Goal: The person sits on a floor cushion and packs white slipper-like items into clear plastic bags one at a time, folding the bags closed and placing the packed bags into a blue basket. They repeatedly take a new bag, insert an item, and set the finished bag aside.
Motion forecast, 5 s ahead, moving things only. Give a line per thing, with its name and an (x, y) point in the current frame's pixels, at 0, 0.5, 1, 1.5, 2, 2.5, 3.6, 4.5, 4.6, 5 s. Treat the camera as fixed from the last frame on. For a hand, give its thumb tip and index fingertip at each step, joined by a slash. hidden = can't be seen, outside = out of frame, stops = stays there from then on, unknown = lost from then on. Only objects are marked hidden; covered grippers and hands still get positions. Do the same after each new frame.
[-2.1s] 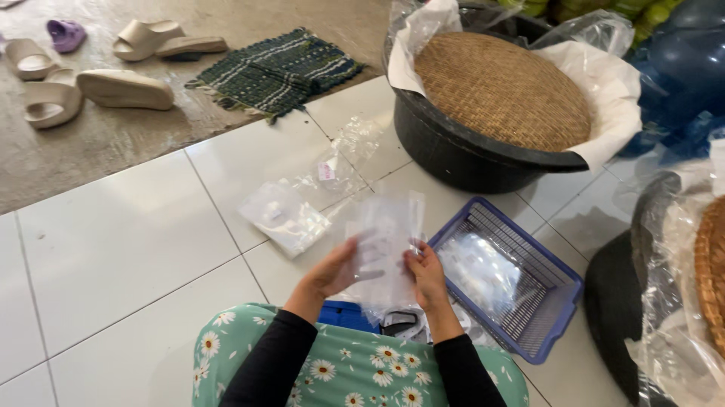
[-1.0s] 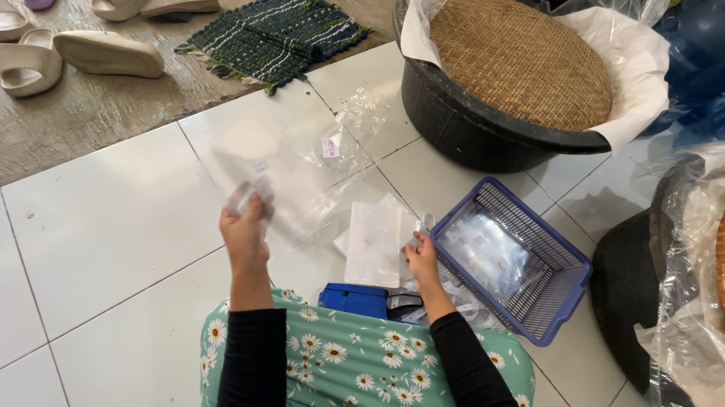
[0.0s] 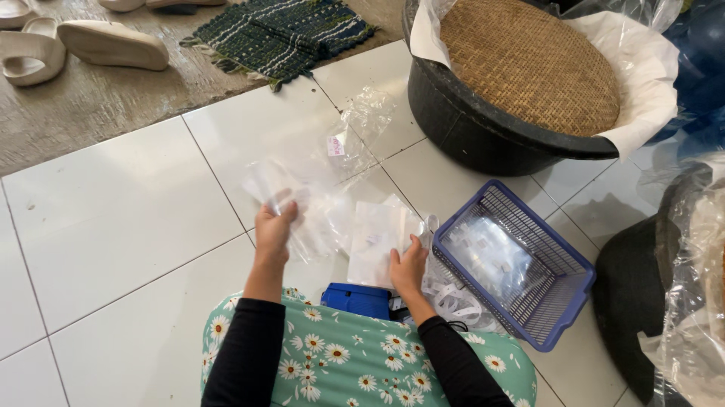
bunch of clear plastic bags: (304, 203) (363, 218) (295, 194) (318, 198) (362, 216) (301, 196) (304, 191) (329, 193) (336, 195) (308, 194)
left hand: (295, 204)/(290, 191) (339, 218)/(338, 208) (278, 196)/(272, 186) (311, 201)/(307, 189) (340, 211)/(341, 200) (284, 194)/(281, 183) (291, 196)/(289, 185) (315, 201)/(317, 190) (321, 203)/(323, 192) (295, 195)/(292, 182)
right hand: (394, 249)/(414, 233) (395, 232)/(398, 224) (392, 257)/(404, 236) (393, 241)/(412, 226) (404, 235)/(404, 229) (399, 252)/(408, 245) (358, 226)/(363, 209) (390, 288)/(383, 285) (388, 268)/(384, 265) (383, 253)/(387, 235)

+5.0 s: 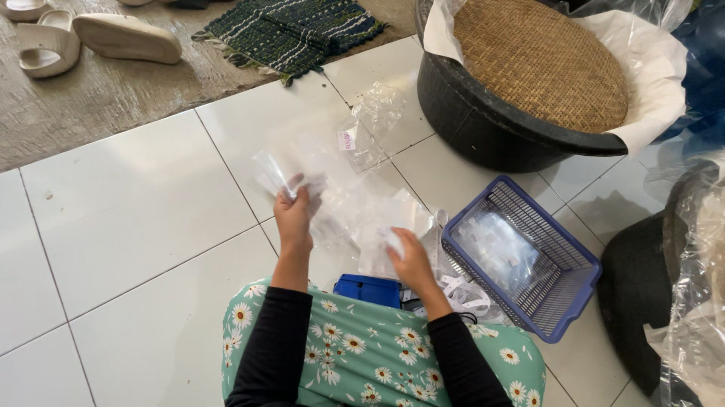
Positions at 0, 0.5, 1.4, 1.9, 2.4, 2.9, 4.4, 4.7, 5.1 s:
bunch of clear plastic bags: (317, 189) (315, 187) (310, 182) (314, 190) (374, 212) (379, 218) (380, 232) (390, 222) (397, 218)
left hand: (305, 189)/(301, 176) (303, 189)/(302, 176) (295, 189)/(292, 177) (305, 190)/(303, 178) (353, 205)/(358, 195) (359, 207)/(353, 200) (358, 204)/(356, 204) (378, 223)/(379, 213) (383, 218)/(380, 205)
right hand: (390, 248)/(394, 230) (369, 248)/(356, 245) (403, 204)/(395, 185) (398, 198)/(397, 182) (414, 212)/(410, 209) (408, 218)/(409, 217) (402, 222)/(398, 224) (397, 224)/(395, 219) (402, 225)/(409, 210)

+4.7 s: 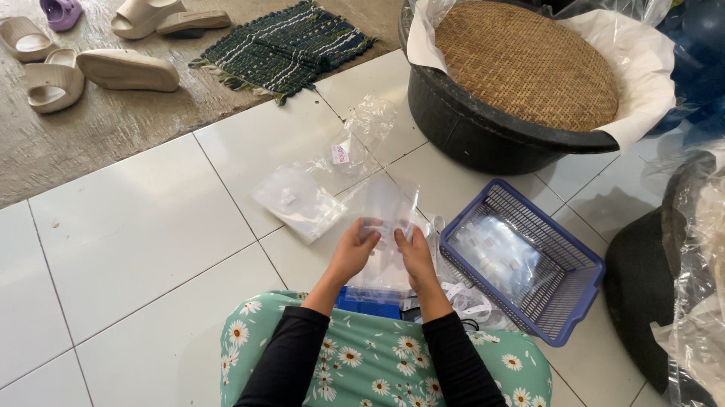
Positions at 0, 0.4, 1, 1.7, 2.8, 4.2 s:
bunch of clear plastic bags: (387, 232) (394, 227) (395, 243) (384, 244) (374, 253) hidden
bunch of clear plastic bags: hidden hidden hidden hidden (483, 257) (393, 243)
left hand: (377, 233)/(378, 223) (382, 227)/(378, 215) (377, 239)/(368, 218) (362, 249)/(359, 238) (371, 249)/(372, 237) (388, 230)/(399, 225)
right hand: (397, 233)/(395, 228) (402, 233)/(407, 218) (401, 238)/(402, 232) (392, 258)/(412, 241) (491, 272)/(520, 285) (418, 253)/(422, 241)

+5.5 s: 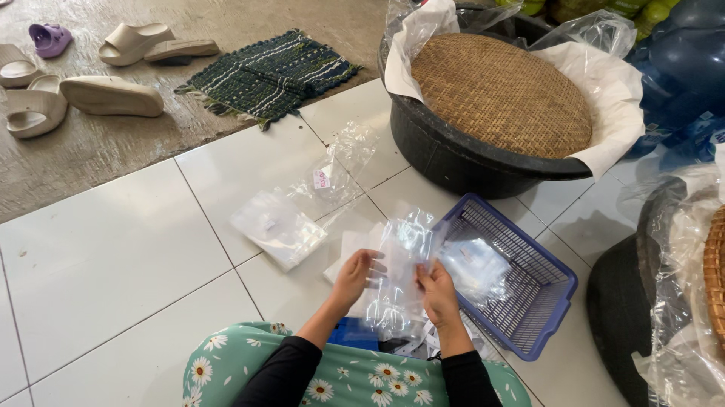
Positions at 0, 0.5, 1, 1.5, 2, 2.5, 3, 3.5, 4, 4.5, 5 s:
bunch of clear plastic bags: (402, 269) (371, 253) (369, 242) (370, 243) (366, 269) (360, 276) (360, 276) (360, 276) hidden hidden hidden
bunch of clear plastic bags: hidden hidden hidden hidden hidden (460, 268) (457, 271) (485, 247) (401, 248) stops
left hand: (366, 252)/(381, 254) (365, 257)/(365, 243) (377, 260)/(381, 243) (363, 260)/(357, 245) (356, 281)/(340, 261) (346, 280)/(320, 254) (334, 291)/(318, 264) (365, 264)/(355, 245) (381, 274)/(384, 254) (378, 261)/(374, 246) (374, 257)/(380, 245)
right hand: (419, 268)/(418, 264) (388, 281)/(386, 269) (421, 263)/(376, 263) (414, 265)/(402, 262) (385, 286)/(388, 289) (483, 263)/(482, 275) (462, 268)/(466, 273) (495, 271)/(508, 257) (435, 260)/(431, 254) (427, 259)/(432, 253) (421, 267)/(427, 248)

